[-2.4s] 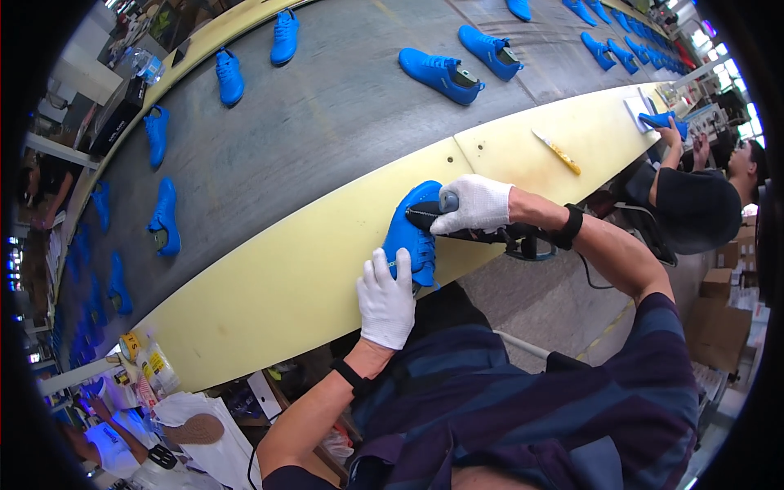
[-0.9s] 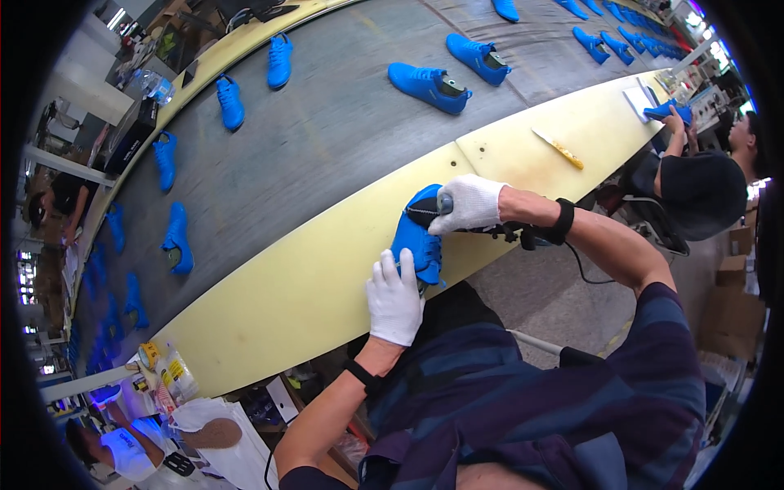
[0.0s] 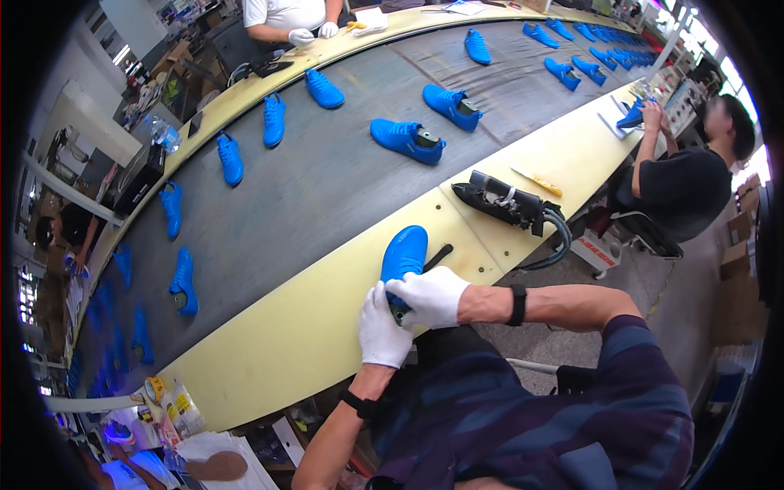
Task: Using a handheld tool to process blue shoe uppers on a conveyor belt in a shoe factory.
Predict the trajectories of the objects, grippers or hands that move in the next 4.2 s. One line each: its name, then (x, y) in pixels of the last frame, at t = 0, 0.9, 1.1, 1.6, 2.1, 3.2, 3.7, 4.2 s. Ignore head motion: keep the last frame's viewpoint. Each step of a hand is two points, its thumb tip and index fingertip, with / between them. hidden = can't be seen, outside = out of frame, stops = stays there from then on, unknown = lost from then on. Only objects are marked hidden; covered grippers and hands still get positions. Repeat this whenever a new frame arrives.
blue sneaker: (403, 267) (405, 275) (391, 316) (371, 302) (385, 294) (304, 266) (222, 249) (222, 249)
black handheld iron: (500, 202) (500, 202) (500, 202) (488, 200) (469, 261) (483, 215) (479, 210) (478, 229)
left hand: (402, 313)/(380, 283) (395, 315)/(386, 293) (361, 319)/(394, 309) (350, 284)/(389, 281) (364, 270)/(402, 272) (293, 276)/(327, 269) (307, 287)/(290, 279) (337, 296)/(307, 280)
right hand: (409, 316)/(400, 293) (397, 298)/(396, 291) (392, 307)/(387, 300) (472, 189)/(475, 166) (462, 282)/(477, 256) (471, 203)/(482, 194) (475, 198)/(481, 186) (316, 224)/(314, 211)

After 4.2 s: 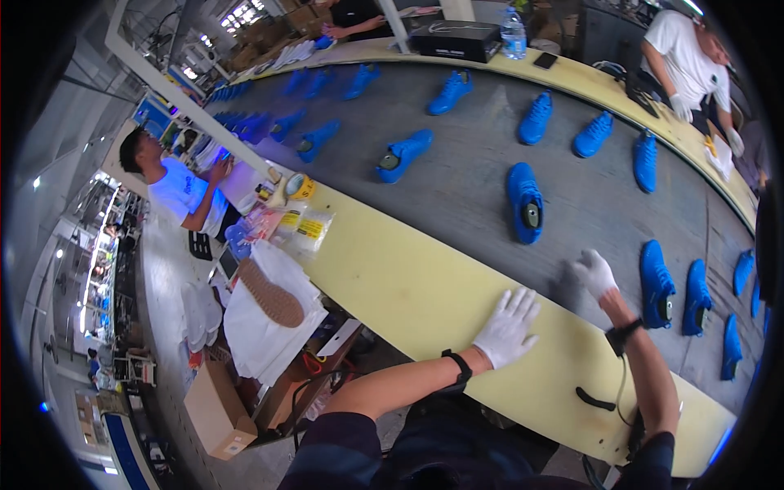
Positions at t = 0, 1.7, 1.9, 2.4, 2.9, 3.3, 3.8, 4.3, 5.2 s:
blue sneaker: (657, 284) (531, 343) (530, 345) (542, 369) (544, 365) (569, 354) (578, 345) (580, 330) (586, 340)
black handheld iron: (639, 429) (639, 429) (639, 429) (642, 413) (594, 395) (642, 406) (653, 408) stops
left hand: (530, 336)/(529, 300) (518, 394)/(521, 354) (505, 379)/(515, 349) (510, 392)/(529, 357) (524, 393)/(538, 355) (544, 387)/(552, 348) (552, 379)/(556, 366) (559, 373)/(558, 352) (567, 378)/(571, 345)
right hand: (570, 267)/(576, 253) (520, 398)/(527, 378) (597, 392)/(598, 383) (646, 395)/(654, 393) (580, 378)/(590, 379) (640, 378)/(649, 380) (557, 374)/(563, 361) (557, 372)/(560, 363) (590, 382)/(602, 369)

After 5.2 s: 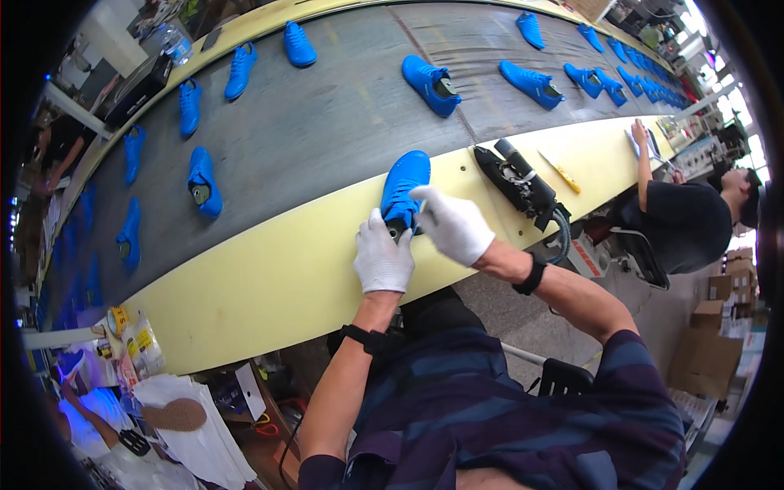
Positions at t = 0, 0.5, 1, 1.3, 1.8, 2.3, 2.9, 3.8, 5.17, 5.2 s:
blue sneaker: (403, 194) (402, 193) (405, 191) (404, 191) (402, 189) (400, 189) (405, 183) (400, 205) stops
yellow-handled knife: (561, 173) (561, 173) (561, 173) (561, 173) (561, 173) (561, 173) (561, 173) (561, 173) (565, 165) (567, 153)
left hand: (406, 235)/(375, 210) (406, 235)/(377, 213) (408, 232)/(381, 213) (403, 235)/(379, 216) (405, 233)/(382, 214) (403, 234)/(384, 216) (405, 232)/(392, 222) (399, 242)/(373, 212) (388, 243)/(367, 214) (388, 241)/(368, 212)
right hand: (418, 217)/(414, 197) (397, 221)/(398, 207) (409, 229)/(405, 213) (400, 235)/(404, 221) (399, 229)/(403, 214) (400, 224)/(395, 212) (398, 224)/(399, 216) (436, 285)/(421, 270) (562, 163)/(563, 165) (562, 157)/(561, 158)

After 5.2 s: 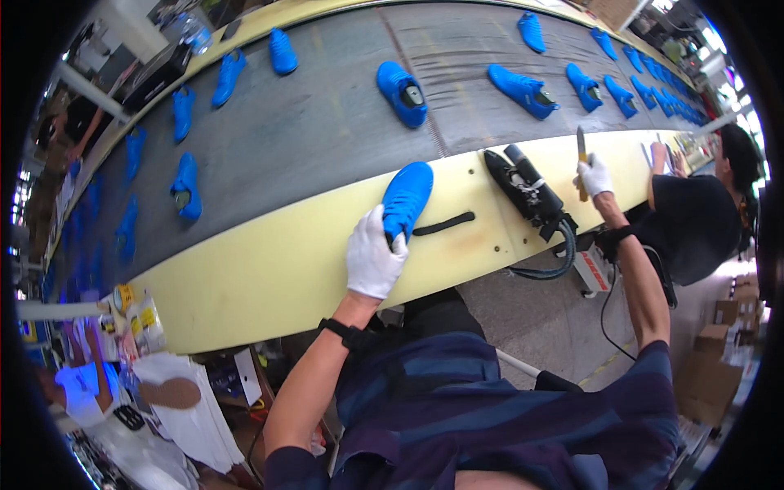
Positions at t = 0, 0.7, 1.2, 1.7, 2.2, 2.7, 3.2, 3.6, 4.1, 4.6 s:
blue sneaker: (404, 203) (410, 201) (416, 199) (409, 203) (405, 214) (425, 247) (398, 246) (423, 237) (431, 241) (348, 224)
black handheld iron: (524, 186) (524, 186) (524, 186) (524, 186) (524, 186) (524, 186) (529, 187) (535, 245) (534, 212) (529, 208)
yellow-handled knife: (582, 163) hidden hidden (571, 173) (578, 184) stops
left hand: (396, 238)/(378, 207) (402, 238)/(380, 205) (409, 238)/(390, 204) (400, 242)/(377, 207) (376, 228)/(382, 231) (408, 237)/(431, 242) (381, 239)/(416, 238) (410, 226)/(442, 226) (419, 228)/(437, 226) (314, 228)/(347, 216)
right hand: (577, 166)/(576, 168) (450, 228)/(446, 222) (424, 231)/(418, 224) (568, 173)/(568, 170) (460, 255)/(450, 243) (445, 291)/(442, 285) (518, 170)/(526, 156) (526, 270)/(545, 251) (513, 203)/(529, 205) (512, 186)/(524, 177)

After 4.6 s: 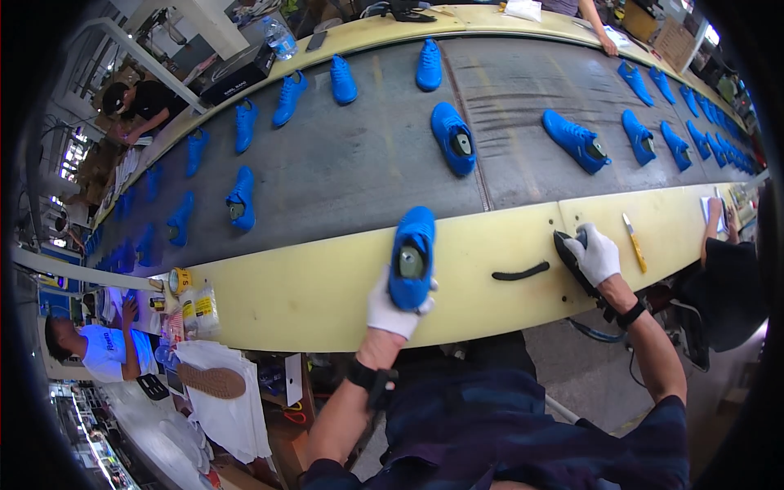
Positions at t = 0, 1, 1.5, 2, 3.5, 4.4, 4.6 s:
blue sneaker: (412, 257) (291, 184) stops
blue sneaker: (453, 138) (453, 138) (443, 127) (435, 154) (438, 255) (432, 260) (435, 262)
black handheld iron: (581, 263) (579, 261) (581, 262) (583, 264) (561, 276) stops
left hand: (382, 260)/(415, 253) (352, 205)/(334, 206) (461, 156)/(421, 147) (403, 175)/(414, 174) (449, 277)/(435, 265) (429, 286)/(416, 263) (429, 287)/(414, 263)
right hand: (569, 241)/(580, 233) (566, 239)/(579, 233) (563, 241)/(575, 234) (564, 242)/(576, 240) (454, 266)/(451, 258) (429, 284)/(427, 278) (433, 295)/(426, 280)

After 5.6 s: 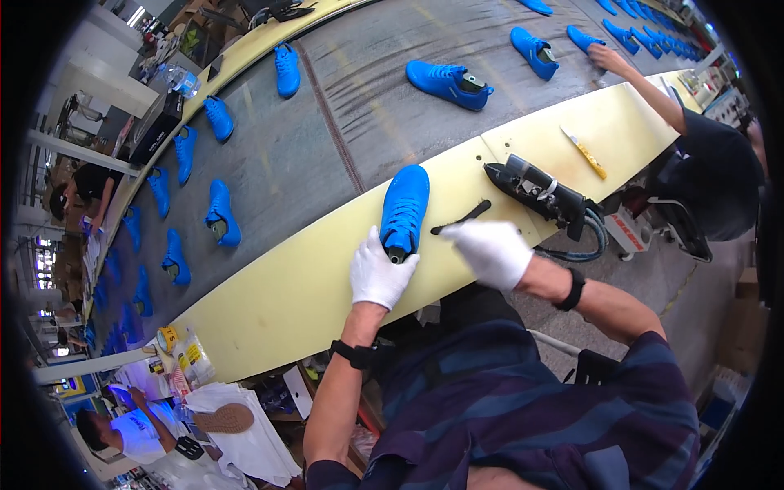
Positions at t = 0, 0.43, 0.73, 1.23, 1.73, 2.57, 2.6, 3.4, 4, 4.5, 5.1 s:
blue sneaker: (404, 213) (433, 218) (439, 218) (447, 219) (448, 216) (452, 213) (452, 213) (437, 222) (438, 225) (434, 214) (434, 221)
black handheld iron: (535, 192) (529, 190) (485, 205) (507, 191) (495, 196) (502, 189) (505, 187) (559, 158) (558, 155) (556, 154) (491, 203)
left hand: (411, 256)/(375, 229) (433, 276)/(406, 233) (441, 274)/(413, 233) (446, 274)/(422, 231) (444, 272)/(422, 226) (448, 272)/(427, 225) (448, 271)/(427, 224) (428, 234)/(427, 228) (392, 231)/(441, 226) (410, 222)/(449, 210) (412, 238)/(451, 235)
right hand: (466, 247)/(450, 228) (503, 178)/(513, 168) (458, 227)/(470, 208) (481, 201)/(499, 190) (475, 202)/(491, 194) (476, 197)/(491, 190) (479, 195)/(494, 188) (533, 138)/(543, 133) (532, 135)/(542, 131) (532, 136)/(540, 130) (473, 221)/(484, 196)

